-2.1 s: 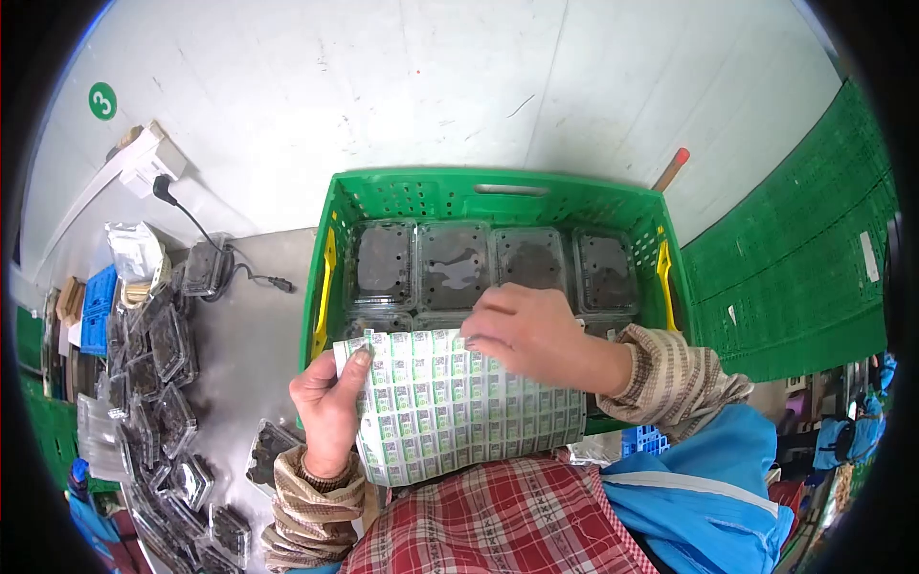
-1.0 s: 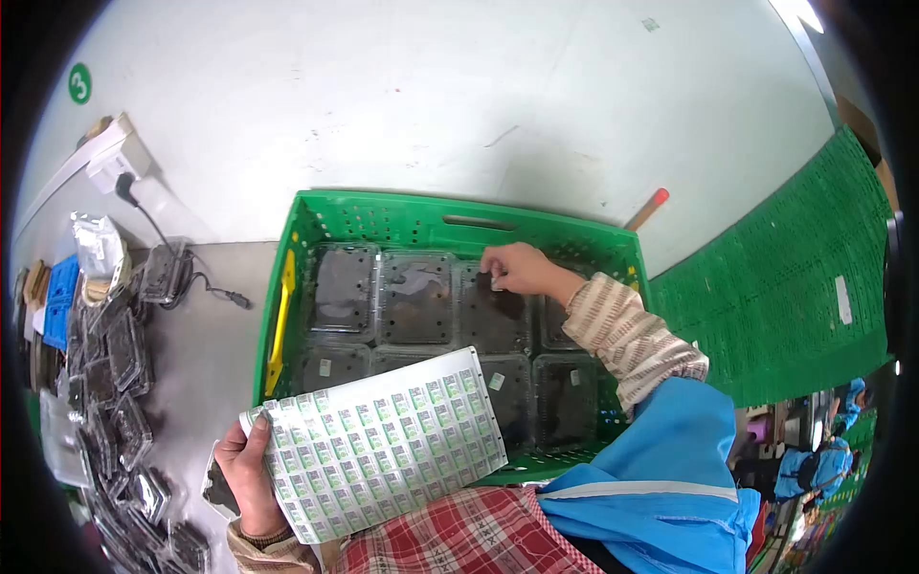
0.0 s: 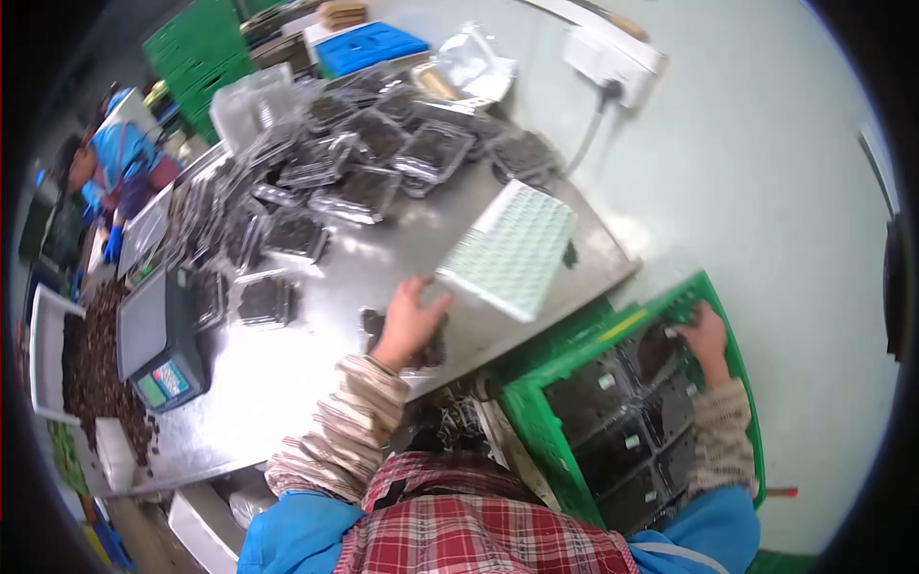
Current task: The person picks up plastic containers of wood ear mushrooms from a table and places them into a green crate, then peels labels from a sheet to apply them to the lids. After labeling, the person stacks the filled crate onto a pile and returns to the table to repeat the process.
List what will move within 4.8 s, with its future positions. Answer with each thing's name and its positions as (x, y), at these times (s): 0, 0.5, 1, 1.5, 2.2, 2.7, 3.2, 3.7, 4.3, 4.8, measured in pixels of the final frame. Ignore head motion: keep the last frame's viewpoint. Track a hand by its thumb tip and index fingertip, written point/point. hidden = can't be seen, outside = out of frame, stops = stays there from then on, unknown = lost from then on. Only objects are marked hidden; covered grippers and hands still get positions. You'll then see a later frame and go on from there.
sheet of green and white labels: (510, 250) (530, 230) stops
clear container of mushrooms: (402, 342) (400, 341) (340, 345) (340, 345) (347, 376) (592, 355) (785, 506) (783, 452) stops
clear container of mushrooms: (266, 300) (255, 293) (290, 323) (290, 323) (308, 394) (494, 326) (728, 422) (755, 390) stops
clear container of mushrooms: (297, 235) (297, 235) (245, 236) (248, 248) (280, 355) (446, 290) (766, 406) (712, 341) hidden hidden
clear container of mushrooms: (356, 194) (356, 194) (356, 194) (370, 230) (354, 342) (693, 381) (810, 492) (779, 520) hidden hidden
clear container of mushrooms: hidden hidden hidden hidden hidden hidden hidden hidden (301, 257) (296, 308)
left hand: (436, 293)/(419, 278) (279, 295)/(253, 282) (247, 256)/(230, 261) (244, 254)/(246, 255) (269, 366)/(275, 356) (388, 291)/(418, 263) (753, 386)/(738, 380) (690, 331)/(684, 325) (350, 256)/(329, 233) (253, 283)/(236, 258)
right hand: (678, 327)/(695, 309) (425, 333)/(437, 298) (377, 194)/(402, 180) (387, 244)/(403, 240) (354, 355)/(357, 346) (711, 433)/(698, 376) (808, 511)/(803, 503) (787, 524)/(792, 522) (418, 310)/(439, 275) (380, 236)/(408, 206)

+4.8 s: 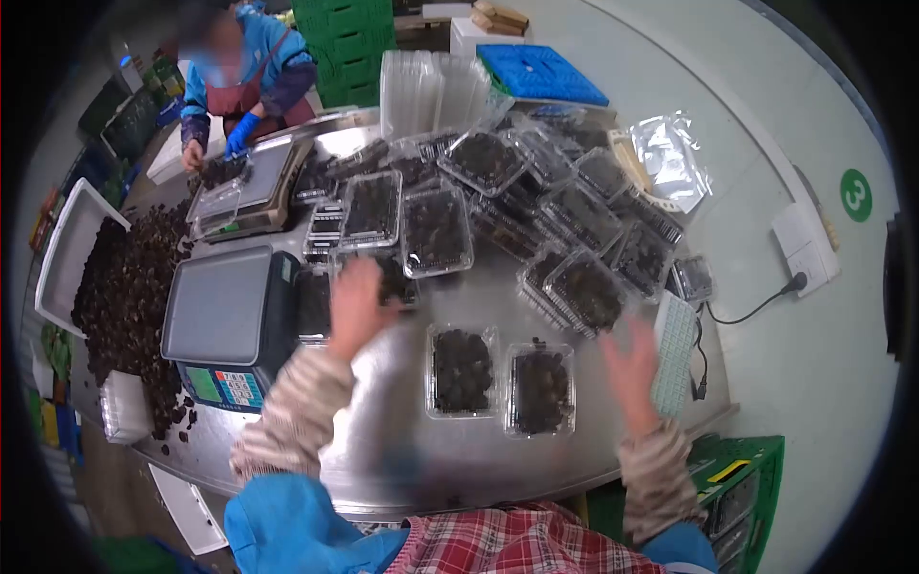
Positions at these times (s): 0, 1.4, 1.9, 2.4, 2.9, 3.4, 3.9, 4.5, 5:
sheet of green and white labels: (673, 352) (673, 352) (673, 352) (673, 352) (669, 362) (703, 400) (705, 472) (695, 509) (661, 524)
clear container of mushrooms: (540, 387) (669, 505) outside stops
clear container of mushrooms: (461, 372) (616, 461) outside (692, 568) stops
clear container of mushrooms: (376, 280) (610, 453) (716, 560) (705, 527) stops
clear container of mushrooms: (586, 291) (725, 509) outside outside outside hidden hidden hidden hidden
left hand: (399, 311)/(381, 272) (599, 429)/(620, 428) (719, 549)/(714, 542) (711, 513)/(722, 493) (655, 400)/(634, 409) (731, 432)/(736, 424) (782, 489)/(790, 486) (768, 515)/(783, 513) (768, 493)/(755, 510)
right hand: (591, 345)/(621, 321) (709, 531)/(708, 490) outside outside outside outside/(766, 564) (769, 513)/(781, 501) (779, 523)/(794, 513) (750, 532)/(769, 524)

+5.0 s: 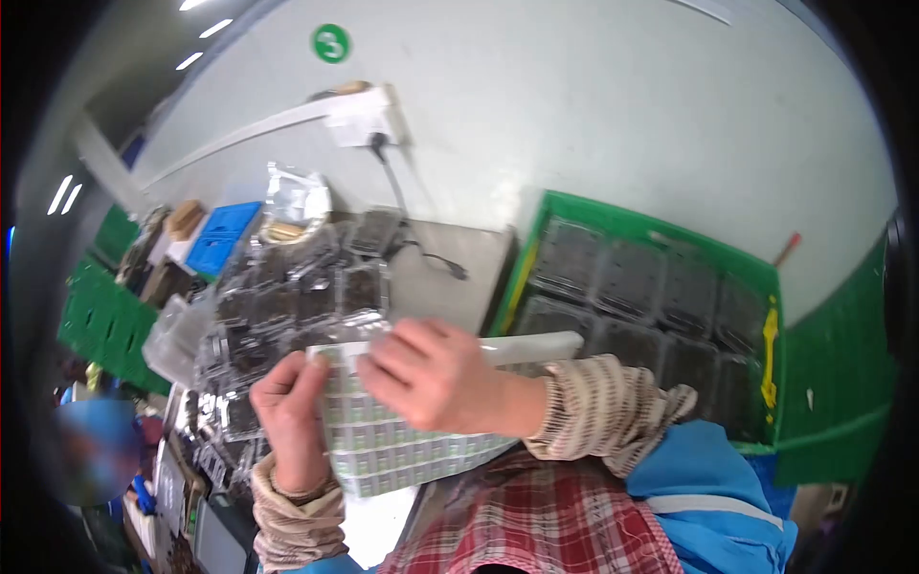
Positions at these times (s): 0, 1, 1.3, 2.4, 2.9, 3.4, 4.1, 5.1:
sheet of green and white labels: (416, 423) (509, 304) (529, 284) (545, 443) (639, 386) (618, 434) (594, 421) (578, 434)
left hand: (322, 360)/(329, 380) (237, 366)/(256, 365) (219, 342)/(228, 325) (531, 417)/(537, 401) (395, 390)/(380, 390) (394, 338)/(402, 336) (381, 351)/(388, 339) (391, 352)/(397, 349)
right hand: (393, 378)/(374, 363) (653, 344)/(659, 318) (708, 389)/(704, 367) (591, 419)/(585, 381) (775, 314)/(777, 308) (754, 322)/(755, 303) (676, 383)/(671, 335) (638, 385)/(630, 372)

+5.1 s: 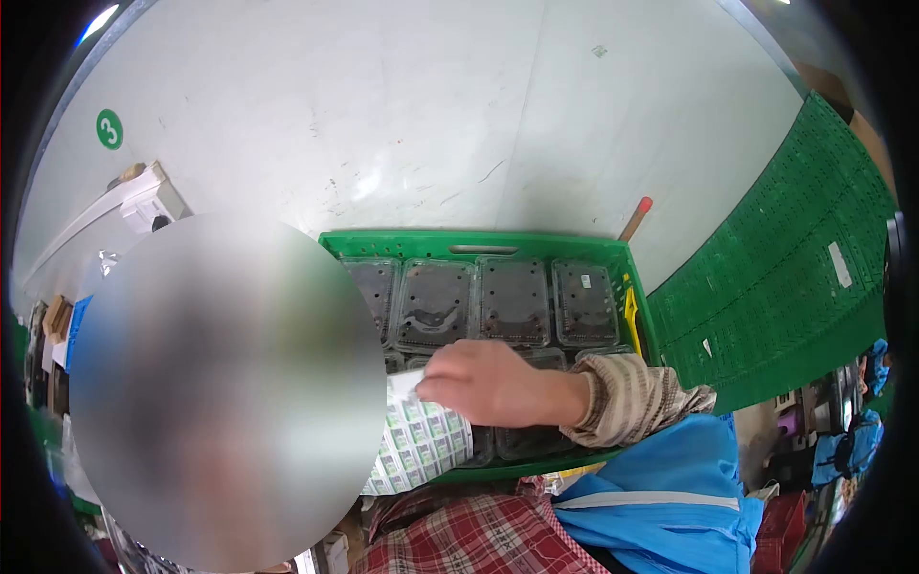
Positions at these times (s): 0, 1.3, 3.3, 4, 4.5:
sheet of green and white labels: (416, 438) (272, 496) hidden hidden hidden
left hand: (243, 422)/(246, 417) (221, 501)/(213, 505) unknown
right hand: (448, 381)/(435, 373) (361, 272)/(362, 253) unknown

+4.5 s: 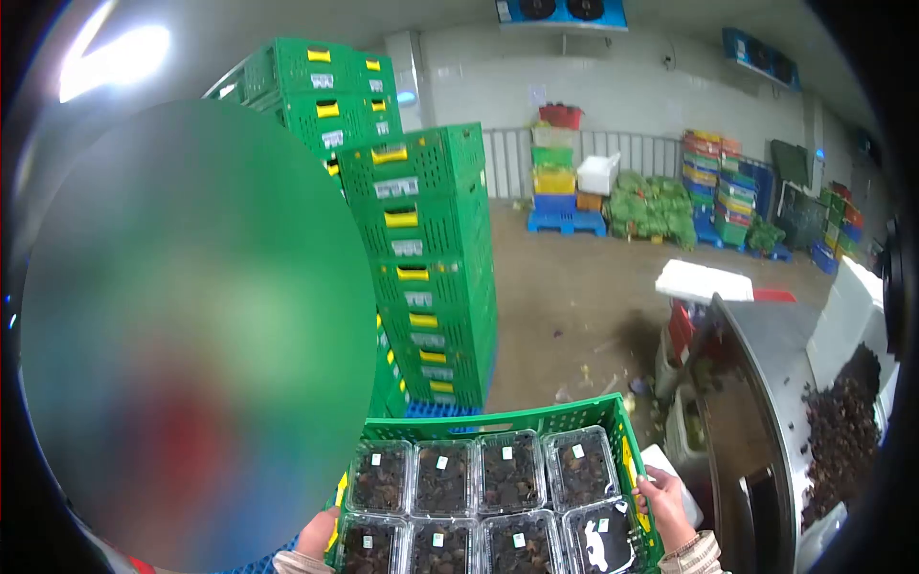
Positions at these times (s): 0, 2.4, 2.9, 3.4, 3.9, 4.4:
green crate with yellow latches: (485, 502) hidden (450, 102) (462, 101) (463, 102) hidden

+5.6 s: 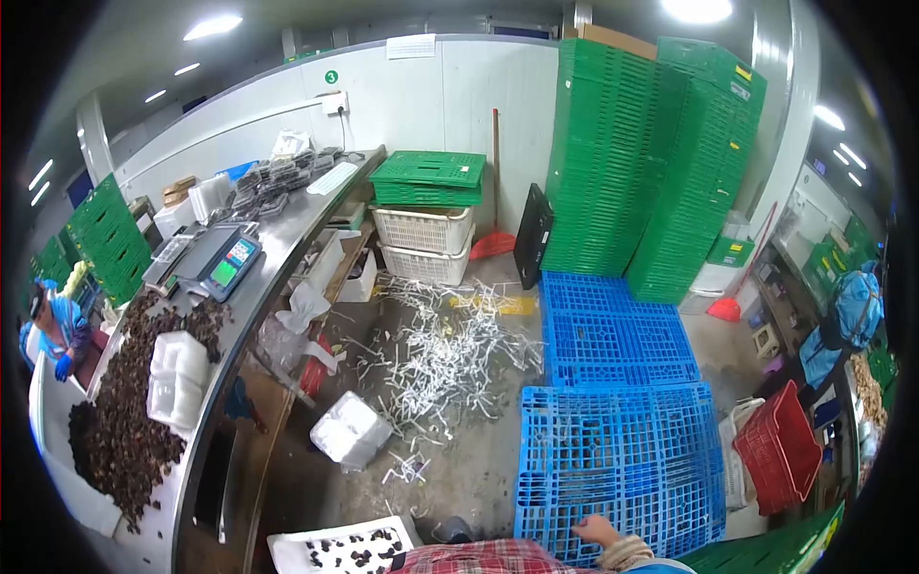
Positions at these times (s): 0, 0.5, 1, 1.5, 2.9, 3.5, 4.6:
white printed paper tag: hidden hidden hidden hidden (454, 157) (433, 155) (416, 155)
right hand: (569, 530)/(578, 534) (541, 407)/(550, 411) (423, 245)/(426, 249) (430, 179)/(434, 180) (464, 164)/(465, 166) (437, 160)/(440, 163) unknown

